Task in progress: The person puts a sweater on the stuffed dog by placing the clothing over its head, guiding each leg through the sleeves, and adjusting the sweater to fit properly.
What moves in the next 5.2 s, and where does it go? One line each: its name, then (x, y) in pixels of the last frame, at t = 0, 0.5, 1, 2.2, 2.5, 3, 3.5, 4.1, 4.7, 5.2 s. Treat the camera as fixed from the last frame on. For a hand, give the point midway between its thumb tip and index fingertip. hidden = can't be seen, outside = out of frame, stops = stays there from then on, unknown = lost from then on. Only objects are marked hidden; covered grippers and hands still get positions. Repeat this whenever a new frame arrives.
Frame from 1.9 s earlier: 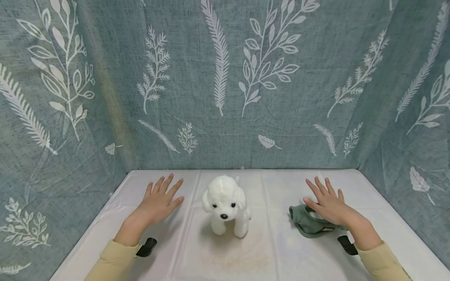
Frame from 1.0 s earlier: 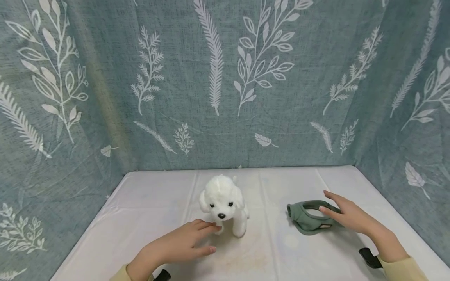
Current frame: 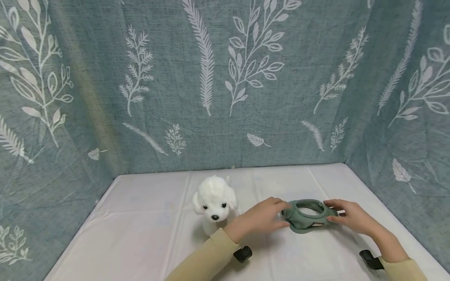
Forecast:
small green sweater: (308, 217) (308, 217) (306, 217) (236, 185) (219, 182) (210, 188) (213, 192) stops
left hand: (279, 213) (277, 206) (277, 206) (208, 173) (191, 169) (180, 176) (181, 186) (179, 183) (188, 209) (193, 207)
right hand: (312, 208) (311, 210) (311, 207) (250, 170) (232, 168) (221, 172) (226, 181) (231, 179) (225, 201) (223, 201)

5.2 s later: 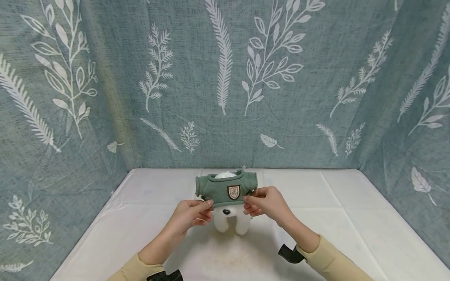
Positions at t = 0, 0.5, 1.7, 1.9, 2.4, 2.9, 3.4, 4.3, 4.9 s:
white stuffed dog: (231, 215) (231, 215) (231, 215) (231, 215) (231, 215) (231, 215) (231, 215) (231, 215) (232, 193)
small green sweater: (226, 189) (229, 195) (230, 205) (229, 205) (229, 205) (229, 207) (229, 209) (233, 212) (233, 211)
left hand: (206, 203) (201, 207) (200, 210) (204, 210) (194, 183) (214, 187) (210, 188) (208, 194) (225, 182)
right hand: (235, 199) (239, 206) (243, 213) (240, 210) (248, 181) (226, 187) (232, 189) (236, 191) (236, 190)

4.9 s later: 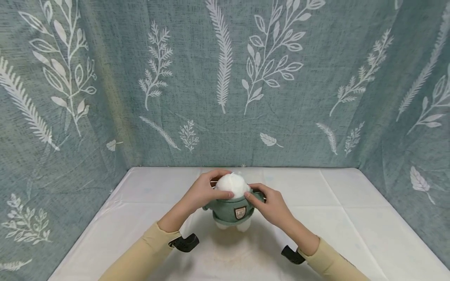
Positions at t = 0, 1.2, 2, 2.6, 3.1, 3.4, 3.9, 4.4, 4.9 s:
white stuffed dog: (232, 191) (233, 191) (235, 194) (234, 200) stops
small green sweater: (233, 209) (234, 209) (235, 213) (235, 221) (235, 223) stops
right hand: (236, 189) (230, 215) (230, 226) (228, 237) (230, 235) (234, 226) (248, 201) (246, 197) (248, 205)

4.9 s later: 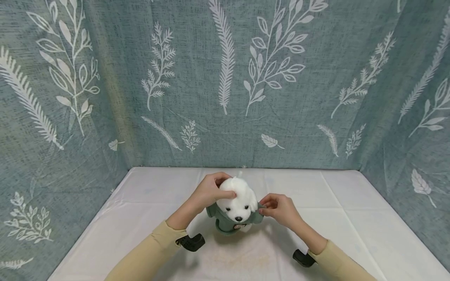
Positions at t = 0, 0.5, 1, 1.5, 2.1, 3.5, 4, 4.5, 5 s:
left hand: (227, 186) (227, 184) (222, 181) (207, 198) (208, 206) (204, 198) (205, 196) (203, 192) (212, 186)
right hand: (249, 206) (243, 185) (230, 183) (229, 183) (231, 184) (250, 196) (247, 193) (253, 191) (247, 191)

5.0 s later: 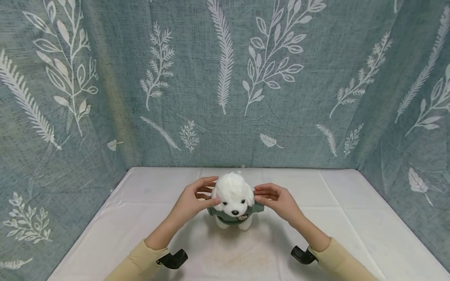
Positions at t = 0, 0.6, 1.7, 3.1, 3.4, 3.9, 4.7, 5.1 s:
white stuffed dog: (233, 201) (235, 200) (237, 196) (247, 209) stops
small green sweater: (234, 219) (237, 218) (240, 204) (241, 196) (242, 195) (244, 193) (245, 199) (242, 203)
left hand: (211, 186) (216, 186) (215, 180) (218, 182) (227, 188) (231, 199) (238, 211) (228, 194)
right hand: (246, 191) (240, 192) (236, 188) (247, 186) (254, 184) (250, 200) (245, 200) (245, 204)

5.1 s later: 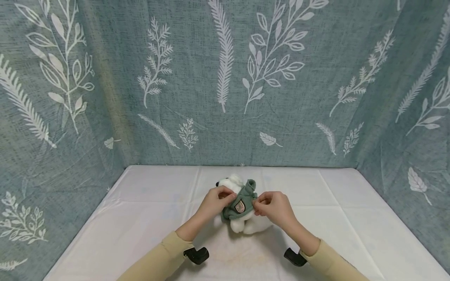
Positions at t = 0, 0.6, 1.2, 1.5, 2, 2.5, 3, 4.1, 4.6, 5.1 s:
left hand: (227, 193) (226, 203) (225, 205) (227, 199) (230, 197) (231, 199) (232, 200) stops
right hand: (245, 203) (246, 214) (245, 213) (246, 209) (242, 186) (241, 192) (243, 199) stops

